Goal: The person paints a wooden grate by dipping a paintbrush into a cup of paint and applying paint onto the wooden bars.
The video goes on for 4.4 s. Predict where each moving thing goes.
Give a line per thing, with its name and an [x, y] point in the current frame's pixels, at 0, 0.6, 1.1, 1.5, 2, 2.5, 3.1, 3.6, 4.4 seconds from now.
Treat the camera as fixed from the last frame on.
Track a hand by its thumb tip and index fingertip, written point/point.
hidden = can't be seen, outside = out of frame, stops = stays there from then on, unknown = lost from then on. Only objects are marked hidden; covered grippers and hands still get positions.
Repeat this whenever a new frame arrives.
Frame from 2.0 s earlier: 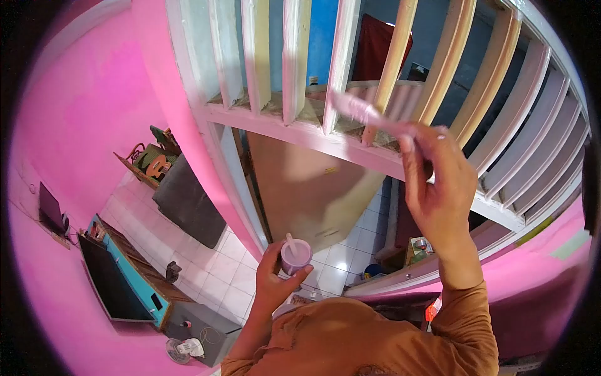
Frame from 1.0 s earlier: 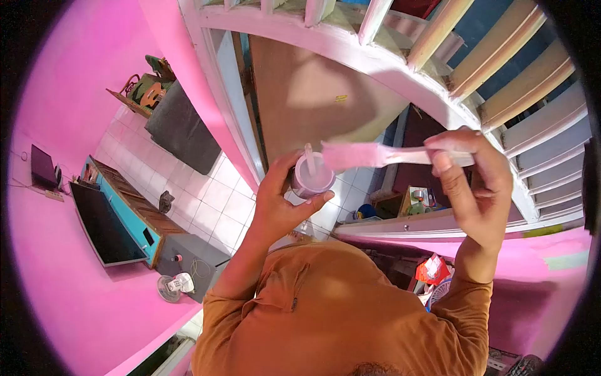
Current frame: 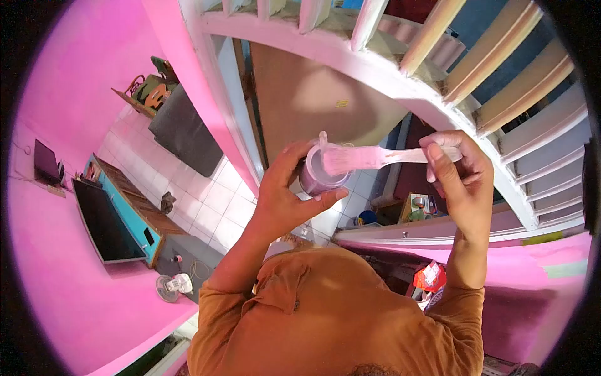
paintbrush: [391, 156] [449, 106] [473, 78] [472, 71] [469, 44] [448, 55] [443, 27] outside hidden
small purple paint cup: [325, 170] [366, 107] [377, 76] [378, 68] [352, 68] [314, 133] [302, 177] [308, 187] [310, 189]
paint stirring stick: [323, 142] [363, 64] [374, 44] [375, 35] [348, 40] [308, 108] [298, 157] [305, 167] [307, 170]
left hand: [341, 195]/[321, 143] [392, 137]/[363, 71] [411, 101]/[368, 43] [413, 90]/[370, 36] [383, 85]/[347, 39] [337, 153]/[306, 107] [317, 195]/[295, 153] [324, 208]/[301, 163] [326, 209]/[304, 169]
right hand: [429, 151]/[423, 149] [503, 116]/[485, 106] [518, 99]/[504, 83] [523, 96]/[501, 84] [503, 64]/[491, 55] [473, 74]/[474, 62] [466, 67]/[472, 43] unknown

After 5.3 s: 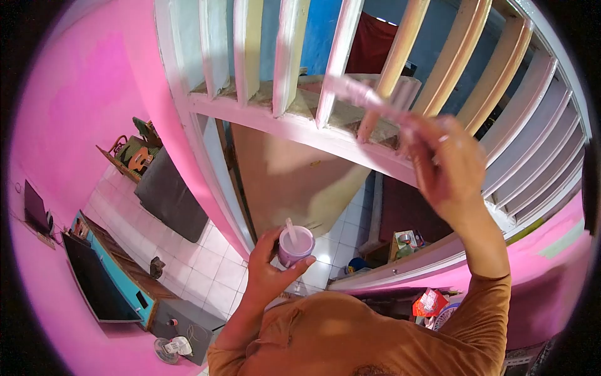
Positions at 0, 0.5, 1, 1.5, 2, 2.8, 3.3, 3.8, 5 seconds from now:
paintbrush: [385, 107] [392, 111] [366, 149] [391, 103] [375, 112] outside outside outside [383, 115]
small purple paint cup: [296, 246] [297, 247] [299, 247] [299, 246] [300, 244] [309, 240] [310, 241] [309, 242] [304, 249]
paint stirring stick: [291, 231] [293, 232] [295, 232] [295, 230] [296, 229] [307, 225] [308, 226] [306, 227] [301, 234]
left hand: [312, 260]/[290, 228] [311, 261]/[290, 230] [313, 261]/[293, 230] [313, 261]/[294, 230] [313, 258]/[295, 229] [324, 255]/[307, 227] [324, 256]/[306, 226] [322, 257]/[305, 227] [317, 263]/[301, 235]
right hand: [409, 138]/[410, 122] [416, 138]/[420, 122] [384, 165]/[390, 151] [390, 123]/[403, 108] [374, 126]/[382, 113] outside/[465, 1] outside outside [388, 125]/[393, 112]

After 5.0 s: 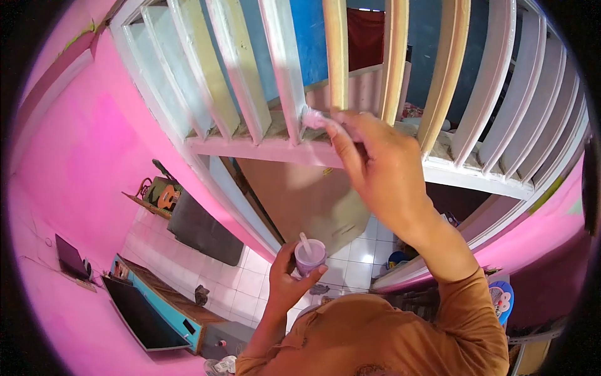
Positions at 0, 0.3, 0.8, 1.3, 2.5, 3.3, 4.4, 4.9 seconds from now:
paintbrush: [329, 123] [328, 122] [331, 134] [280, 126] [253, 68] [256, 72] [265, 120] [262, 125]
small purple paint cup: [310, 257] [308, 258] [307, 259] [301, 262] stops
paint stirring stick: [305, 243] [304, 245] [302, 246] [295, 249] stops
left hand: [324, 268]/[306, 244] [323, 269]/[305, 246] [321, 270]/[301, 246] [314, 271]/[294, 248] stops
right hand: [336, 132]/[340, 116] [332, 130]/[341, 120] [346, 148]/[353, 131] [289, 130]/[291, 112] [284, 64]/[264, 57] [289, 89]/[268, 79] [298, 134]/[280, 121] [303, 142]/[282, 128]

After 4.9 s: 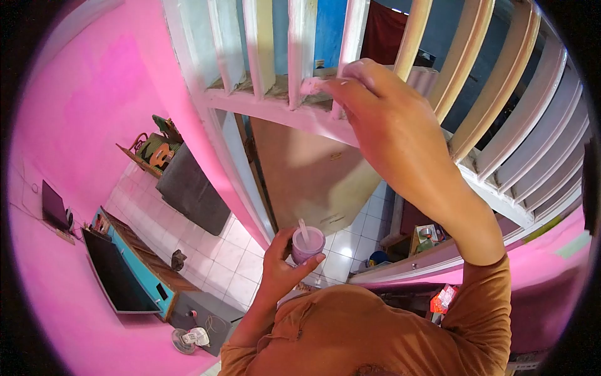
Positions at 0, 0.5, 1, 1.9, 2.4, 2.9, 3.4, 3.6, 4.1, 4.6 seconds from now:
paintbrush: [324, 86] [332, 67] outside outside outside outside [375, 166] [352, 198] [360, 208] [364, 230]
small purple paint cup: [307, 245] [306, 245] [308, 246] [307, 245] [309, 244] [308, 242] [305, 228] [313, 230] [344, 248] [360, 250]
paint stirring stick: [304, 230] [303, 231] [305, 232] [304, 231] [307, 231] [305, 228] [301, 214] [309, 217] [345, 238] [364, 242]
left hand: [322, 257]/[303, 230] [321, 257]/[303, 231] [323, 257]/[306, 231] [322, 257]/[304, 231] [325, 257]/[308, 231] [324, 254]/[304, 226] [321, 243]/[297, 211] [326, 247]/[306, 213] [350, 264]/[342, 232] [363, 267]/[360, 237]
right hand: [363, 116]/[348, 95] [361, 98]/[347, 77] outside [382, 3]/outside outside outside [430, 180]/[423, 157] [383, 207]/[382, 187] [375, 221]/[372, 218] [373, 237]/[373, 227]

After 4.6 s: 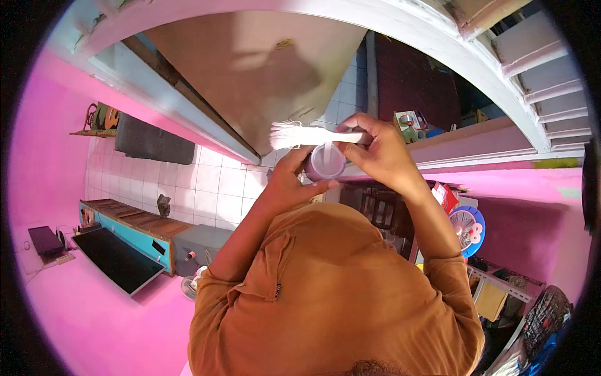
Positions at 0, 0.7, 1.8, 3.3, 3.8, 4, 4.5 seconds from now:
paintbrush: [324, 136] [348, 141] [349, 132] [325, 127] [328, 117] [331, 114] [343, 109]
small purple paint cup: [325, 163] [337, 161] [340, 151] [328, 158] [326, 155] stops
paint stirring stick: [327, 153] [340, 155] [339, 144] [328, 147] [328, 143] [329, 141] [333, 135]
left hand: [333, 186]/[324, 143] [344, 182]/[340, 145] [344, 173]/[340, 135] [333, 182]/[326, 136] [334, 180]/[325, 133] stops
right hand: [339, 145]/[338, 129] [365, 154]/[367, 144] [368, 145]/[373, 134] [341, 139]/[333, 124] [340, 133]/[340, 124] [341, 131]/[343, 125] [346, 127]/[347, 119]

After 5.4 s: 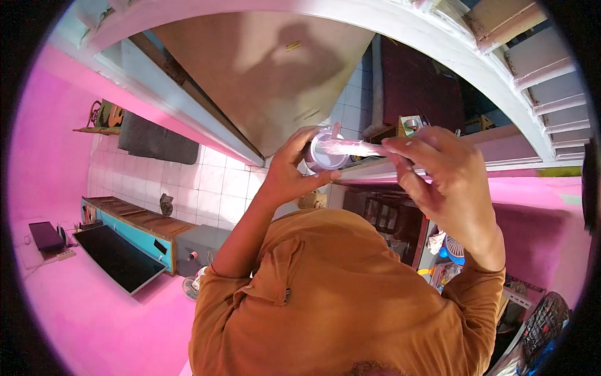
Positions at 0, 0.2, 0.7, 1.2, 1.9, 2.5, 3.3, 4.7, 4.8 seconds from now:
paintbrush: [368, 149] [362, 151] [364, 148] [366, 144] [366, 140] [392, 107] hidden hidden hidden
small purple paint cup: [328, 151] [326, 152] [320, 150] [317, 149] [295, 149] [221, 128] [86, 17] [150, 163] [154, 164]
paint stirring stick: [335, 132] [333, 133] [328, 130] [326, 126] [301, 119] [219, 72] hidden [138, 129] [144, 131]
left hand: [337, 175]/[326, 130] [335, 176]/[324, 129] [330, 175]/[318, 127] [328, 175]/[314, 125] [312, 177]/[290, 125] [265, 165]/[206, 79] unknown
right hand: [407, 164]/[399, 143] [390, 160]/[381, 144] [392, 154]/[386, 139] [398, 147]/[397, 135] [396, 159]/[394, 144] [468, 155]/[460, 106] unknown

